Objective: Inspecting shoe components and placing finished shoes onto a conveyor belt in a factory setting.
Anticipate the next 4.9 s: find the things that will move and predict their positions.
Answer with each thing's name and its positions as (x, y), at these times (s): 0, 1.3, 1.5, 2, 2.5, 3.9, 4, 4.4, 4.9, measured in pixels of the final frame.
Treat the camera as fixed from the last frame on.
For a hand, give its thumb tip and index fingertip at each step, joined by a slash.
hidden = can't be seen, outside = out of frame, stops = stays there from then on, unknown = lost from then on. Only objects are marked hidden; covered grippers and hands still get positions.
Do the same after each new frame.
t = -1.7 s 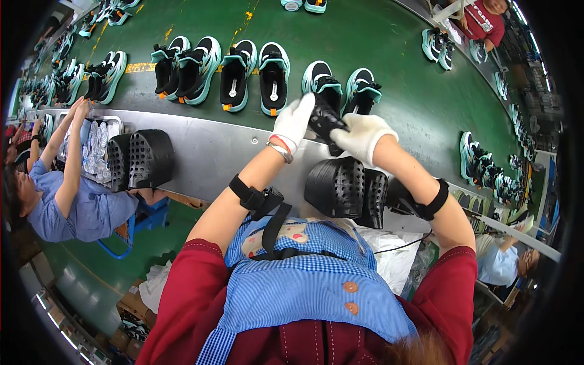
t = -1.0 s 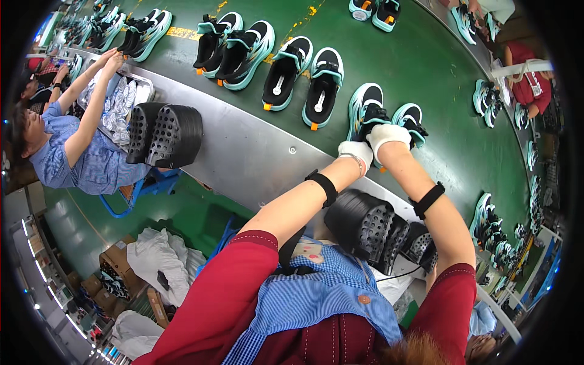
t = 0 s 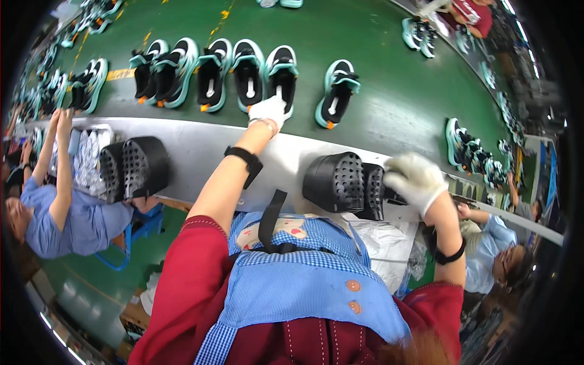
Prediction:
black and mint sneaker: (337, 93) (337, 93) (337, 93) (337, 93) (335, 85) (273, 85) stops
black and mint sneaker: (455, 143) (455, 143) (455, 143) (455, 143) (455, 143) (455, 143) (455, 143) (448, 141) (443, 139)
black and mint sneaker: (469, 151) (469, 151) (469, 151) (469, 151) (469, 151) (469, 151) (469, 151) (462, 149) (459, 142)
black perforated shoe insert: hidden (338, 137) (322, 116) (329, 112) (334, 100) hidden hidden hidden hidden
left hand: (289, 113)/(277, 105) (345, 116)/(350, 120) (322, 105)/(322, 99) (331, 111)/(326, 107) (341, 131)/(335, 126) (269, 145)/(270, 128) (263, 162)/(264, 148) (255, 205)/(254, 195) (258, 232)/(252, 227)
right hand: (389, 180)/(391, 169) (355, 171)/(362, 141) (334, 142)/(352, 135) (340, 129)/(348, 131) (336, 102)/(342, 103) (464, 137)/(463, 141) (469, 144)/(470, 149) (464, 154)/(465, 155) (433, 128)/(428, 132)

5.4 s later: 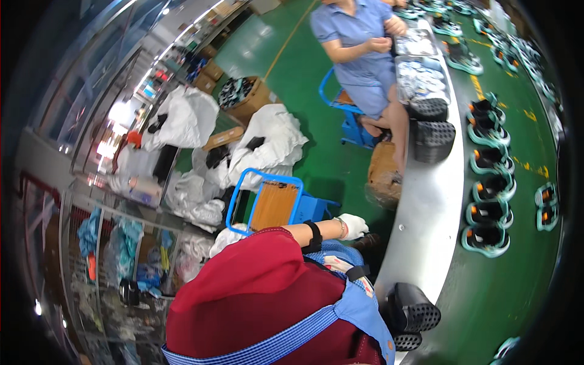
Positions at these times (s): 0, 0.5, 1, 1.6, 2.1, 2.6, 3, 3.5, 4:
black and mint sneaker: outside (456, 345) (487, 288) (496, 288) (496, 288) (496, 288) (500, 284) (493, 279) (495, 276)
black and mint sneaker: outside outside (486, 315) (479, 316) stops
black perforated shoe insert: hidden hidden hidden (432, 296) (460, 290) (483, 289) (492, 291) hidden hidden
left hand: (362, 236)/(365, 232) (352, 220)/(353, 217) (378, 195)/(382, 192) (420, 250)/(424, 251) (492, 273)/(482, 296) (503, 273)/(494, 279) (467, 293)/(472, 289) (460, 290)/(460, 289) (465, 287)/(472, 276)
right hand: (479, 236)/(472, 238) (450, 171)/(448, 176) (498, 302)/(500, 301) (407, 304)/(427, 303) (430, 312)/(461, 305) (474, 299)/(467, 310) (486, 302)/(479, 310) (482, 283)/(479, 291) (488, 291)/(485, 294)

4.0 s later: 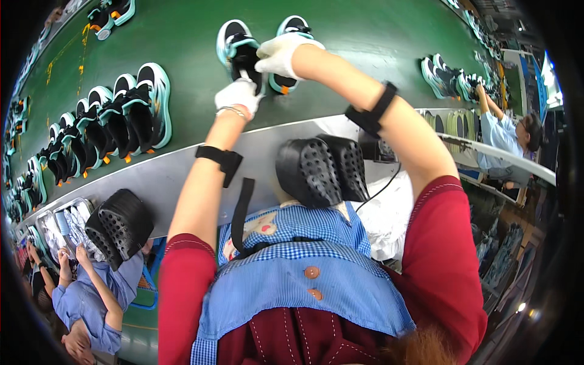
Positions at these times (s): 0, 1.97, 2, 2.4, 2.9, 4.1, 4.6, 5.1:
black and mint sneaker: (239, 55) (167, 95) stops
black and mint sneaker: (291, 53) (292, 49) (295, 50) (294, 55) (273, 62) (204, 84) stops
left hand: (262, 92)/(247, 84) (296, 93)/(288, 90) (301, 95)/(293, 92) (310, 104)/(311, 103) (283, 98)/(277, 85) (252, 184)/(241, 168) (254, 206)/(242, 192) (231, 212)/(219, 200)
right hand: (264, 70)/(267, 65) (305, 58)/(318, 70) (303, 61)/(314, 69) (296, 61)/(294, 52) (312, 76)/(305, 70) (403, 143)/(402, 137) (378, 143)/(379, 126) (374, 126)/(358, 120)

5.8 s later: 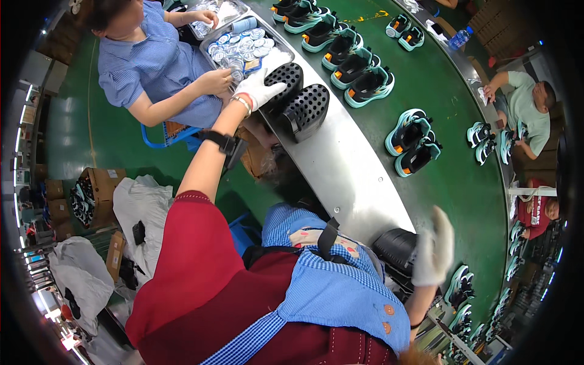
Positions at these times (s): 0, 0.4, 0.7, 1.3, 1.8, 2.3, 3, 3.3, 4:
black and mint sneaker: (457, 285) (457, 285) (457, 285) (457, 285) (457, 285) (457, 285) (453, 279) (447, 278) (451, 222)
black and mint sneaker: (466, 292) (466, 292) (466, 292) (466, 292) (466, 292) (466, 292) (463, 286) (458, 286) (455, 246)
stack of black perforated shoe inserts: (306, 111) (316, 124) (337, 157) (350, 151) (344, 154) (333, 147) (330, 154) stops
stack of black perforated shoe inserts: (281, 86) (297, 94) (328, 122) (314, 123) (320, 119) stops
left hand: (284, 88)/(267, 69) (301, 110)/(292, 81) (330, 140)/(319, 109) (360, 145)/(345, 114) (365, 165)/(363, 155) (353, 176)/(370, 153) (365, 220)/(379, 201) (361, 223)/(374, 204) (364, 236)/(374, 217)
right hand: (426, 234)/(439, 213) (342, 172)/(349, 148) (339, 173)/(355, 146) (361, 172)/(370, 150) (374, 205)/(380, 185) (425, 249)/(435, 235) (461, 298)/(460, 300) (452, 289)/(456, 291) (459, 234)/(457, 237)

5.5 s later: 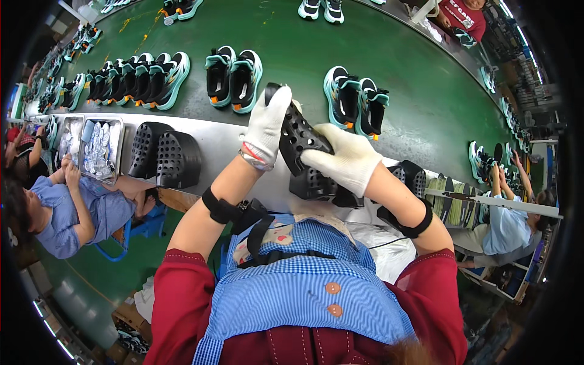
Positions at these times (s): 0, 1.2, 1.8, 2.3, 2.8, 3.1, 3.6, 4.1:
black and mint sneaker: (341, 97) (337, 98) (317, 92) (325, 95) (325, 86) stops
black perforated shoe insert: hidden hidden (352, 177) (353, 180) (365, 136) (367, 111) (377, 125) (372, 116)
left hand: (284, 88)/(287, 96) (344, 132)/(344, 132) (319, 126)/(313, 109) (320, 124)/(317, 108) (363, 106)/(364, 117) (366, 108)/(365, 106) (361, 133)/(361, 118) (360, 141)/(365, 131)
right hand: (308, 154)/(317, 137) (340, 102)/(346, 104) (354, 143)/(354, 129) (346, 214)/(354, 193) (368, 180)/(382, 151) (372, 136)/(378, 132) (381, 136)/(382, 146) (376, 117)/(379, 124)

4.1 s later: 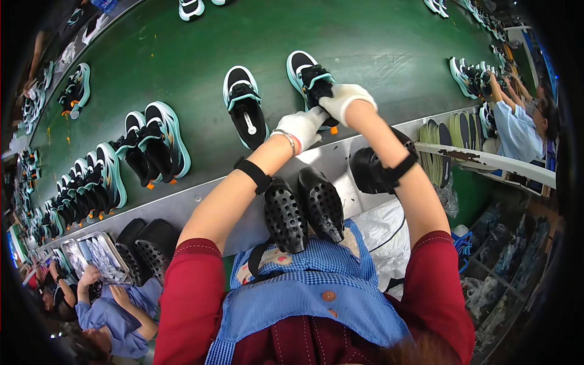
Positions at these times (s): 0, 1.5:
left hand: (319, 135)/(321, 119) (349, 201)/(319, 172)
right hand: (325, 102)/(334, 103) (255, 122)/(239, 93)

